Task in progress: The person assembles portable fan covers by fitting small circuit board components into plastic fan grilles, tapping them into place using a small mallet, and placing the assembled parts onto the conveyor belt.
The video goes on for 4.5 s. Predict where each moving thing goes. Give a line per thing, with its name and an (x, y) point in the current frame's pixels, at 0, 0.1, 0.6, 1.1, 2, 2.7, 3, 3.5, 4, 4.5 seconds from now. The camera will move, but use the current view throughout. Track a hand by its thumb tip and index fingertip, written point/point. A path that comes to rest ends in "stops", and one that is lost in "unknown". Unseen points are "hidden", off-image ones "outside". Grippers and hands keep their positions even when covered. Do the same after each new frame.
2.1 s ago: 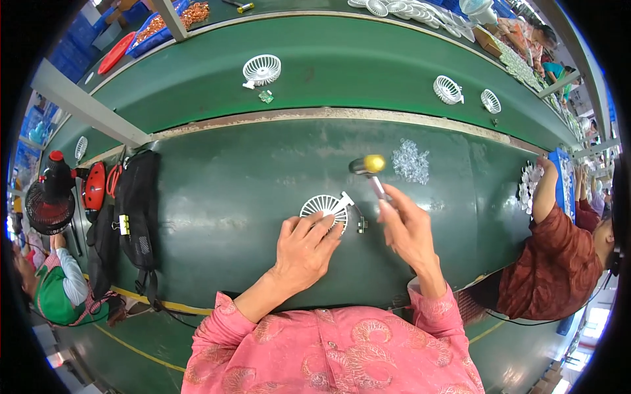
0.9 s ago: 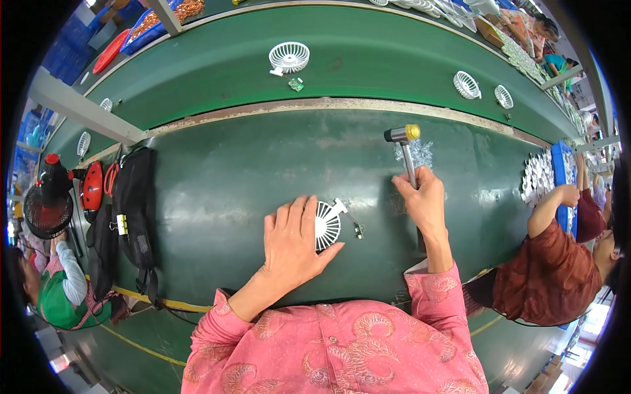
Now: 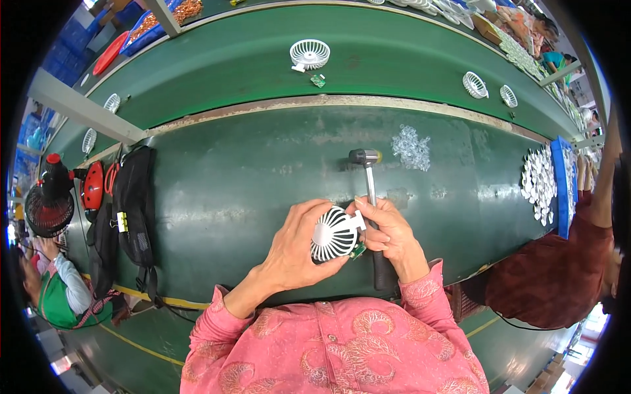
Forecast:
small mallet with yellow and black head: (372, 192) (375, 190) (373, 194) (398, 178) (337, 174) (330, 176) (330, 175) (335, 176) stops
white fan grille with wired circuit board: (333, 234) (332, 233) (332, 222) (297, 123) (270, 47) stops
left hand: (338, 255)/(330, 205) (339, 254)/(329, 204) (336, 248)/(322, 198) (300, 155)/(292, 132) (267, 118)/(259, 143) (268, 117)/(258, 141) (270, 118)/(260, 142) (275, 121)/(268, 141) stops
right hand: (360, 200)/(350, 213) (363, 199)/(351, 210) (350, 212)/(350, 203) (374, 185)/(371, 182) (322, 180)/(317, 188) (315, 179)/(311, 188) (315, 180)/(313, 189) (322, 182)/(318, 190) stops

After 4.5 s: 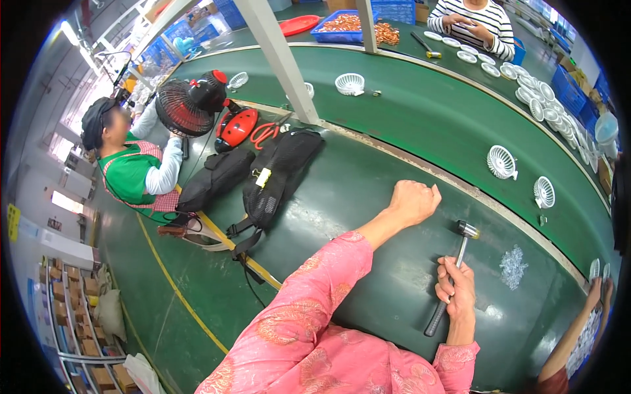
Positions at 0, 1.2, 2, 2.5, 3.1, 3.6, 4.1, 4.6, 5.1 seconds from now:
small mallet with yellow and black head: (459, 259) (462, 258) (487, 297) (491, 266) (507, 271) (497, 251) (469, 273) (466, 281) (484, 293)
white fan grille with wired circuit board: (308, 91) (308, 91) (331, 94) (445, 168) (500, 271) (492, 265) (471, 244) (466, 238) (468, 245)
left hand: (435, 189)/(422, 201) (435, 190)/(420, 203) (353, 106)/(340, 98) (430, 232)/(438, 202) (424, 284)/(427, 252) (449, 274)/(455, 277) (437, 256)/(445, 265) (432, 248)/(440, 255) (437, 259)/(440, 257)
right hand: (449, 259)/(442, 261) (451, 259)/(443, 261) (466, 288)/(470, 273) (476, 263)/(474, 250) (492, 268)/(483, 260) (482, 251)/(474, 253) (454, 277)/(448, 272) (447, 296)/(455, 291) (461, 294)/(459, 297)

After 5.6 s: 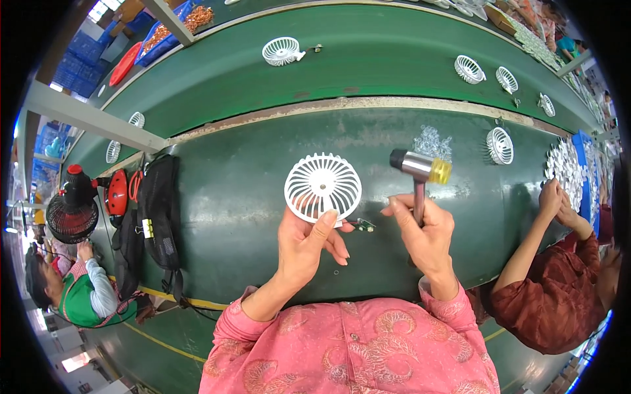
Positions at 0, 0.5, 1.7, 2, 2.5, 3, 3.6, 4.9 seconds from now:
small mallet with yellow and black head: (419, 197) (331, 237) (404, 202) (438, 166) (422, 164) (422, 189) (395, 198) (397, 223)
white fan grille with wired circuit board: (322, 188) (348, 195) (346, 223) (356, 227) (360, 233) (372, 237) (387, 244) (383, 242)
left hand: (329, 212)/(331, 202) (326, 208)/(347, 229) (352, 249)/(360, 232) (346, 248)/(352, 239) (333, 243)/(334, 231) (363, 251)/(357, 207) (368, 257)/(366, 211) (369, 252)/(361, 208)
right hand: (395, 204)/(393, 201) (354, 242)/(346, 223) (408, 216)/(409, 210) (432, 178)/(438, 173) (423, 176)/(430, 173) (413, 198)/(403, 201) (389, 212)/(375, 217) (388, 239)/(388, 237)

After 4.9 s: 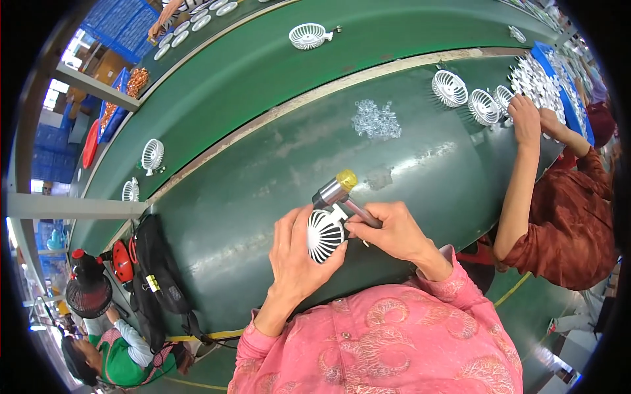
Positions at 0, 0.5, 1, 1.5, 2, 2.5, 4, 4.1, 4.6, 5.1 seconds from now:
small mallet with yellow and black head: (356, 208) (366, 187) (425, 197) (377, 184) (351, 164) (353, 156) (334, 206) (332, 205) (325, 236) (345, 160)
white fan grille with wired circuit board: (324, 235) (301, 239) (247, 76) stops
white fan grille with wired circuit board: (130, 192) (130, 192) (130, 192) (128, 181) (235, 211) (297, 208) (263, 203) (264, 201) (282, 213) (294, 225)
left hand: (337, 245)/(311, 208) (322, 226)/(324, 209) (180, 157)/(160, 152) (155, 181)/(149, 178) (265, 229)/(268, 221) (296, 236)/(293, 209) (291, 216)/(295, 205) (294, 215)/(299, 205) (303, 212)/(321, 226) (336, 246)/(326, 229)
right hand: (351, 227)/(353, 225) (353, 204)/(354, 201) (397, 185)/(393, 199) (355, 190)/(348, 190) (327, 180)/(323, 168) (330, 177)/(332, 173) (336, 222)/(334, 205) (333, 222)/(333, 209) (333, 236)/(316, 221) (332, 188)/(337, 190)

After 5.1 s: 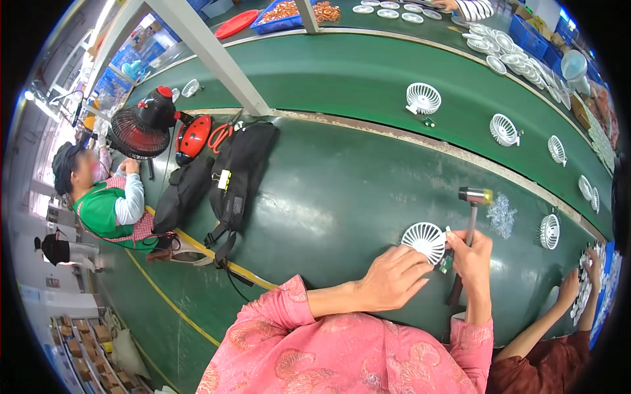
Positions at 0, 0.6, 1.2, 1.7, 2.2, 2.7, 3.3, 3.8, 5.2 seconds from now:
small mallet with yellow and black head: (471, 225) (474, 262) (501, 224) (489, 207) (488, 233) (463, 241) (467, 245) (466, 245) (432, 272)
white fan grille with wired circuit board: (423, 243) (420, 240) (413, 243) (413, 243) (414, 252) (420, 260) (421, 260) (421, 259) (417, 264)
left hand: (424, 280)/(431, 263) (418, 268)/(428, 256) (407, 269)/(419, 258) (415, 268)/(421, 235) (407, 270)/(422, 231) (414, 280)/(431, 240) (414, 280)/(429, 238) (415, 279)/(432, 237) (411, 283)/(420, 273)
right hand: (448, 236)/(448, 240) (465, 267)/(468, 251) (492, 227)/(492, 230) (487, 214)/(492, 217) (474, 238)/(466, 236) (452, 246)/(439, 251) (453, 247)/(440, 250) (447, 253)/(440, 251) (426, 285)/(429, 280)

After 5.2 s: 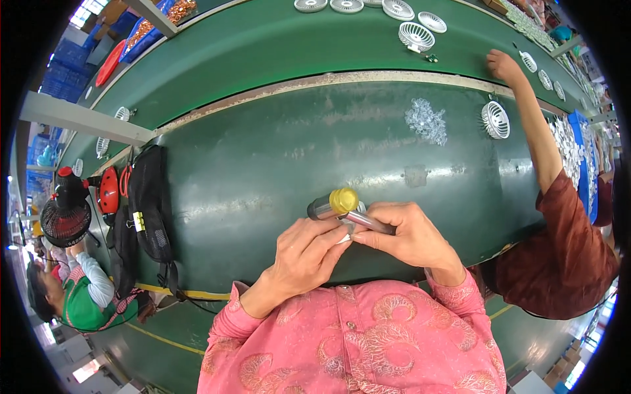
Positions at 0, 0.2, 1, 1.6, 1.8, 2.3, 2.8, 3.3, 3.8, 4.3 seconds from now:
small mallet with yellow and black head: (363, 220) (365, 218) (367, 205) (368, 206) (370, 205) (371, 207) (381, 168) (385, 180) (383, 187) (423, 169)
white fan grille with wired circuit board: (340, 219) (336, 222) (339, 218) (333, 219) (331, 209) (331, 210) (337, 216) (319, 200) (321, 204) (269, 61)
left hand: (345, 241)/(345, 228) (349, 241)/(348, 231) (345, 234)/(340, 226) (344, 232)/(338, 209) (339, 232)/(340, 222) (344, 236)/(337, 220) (338, 219)/(321, 181) (335, 221)/(303, 173) (336, 221)/(300, 183) (286, 89)/(298, 66)
right hand: (360, 237)/(363, 230) (363, 234)/(368, 231) (361, 226)/(370, 229) (357, 227)/(353, 217) (356, 225)/(354, 216) (354, 225)/(352, 218) (365, 189)/(366, 190) (385, 196)/(381, 170) (378, 198)/(374, 198) (406, 184)/(401, 179)

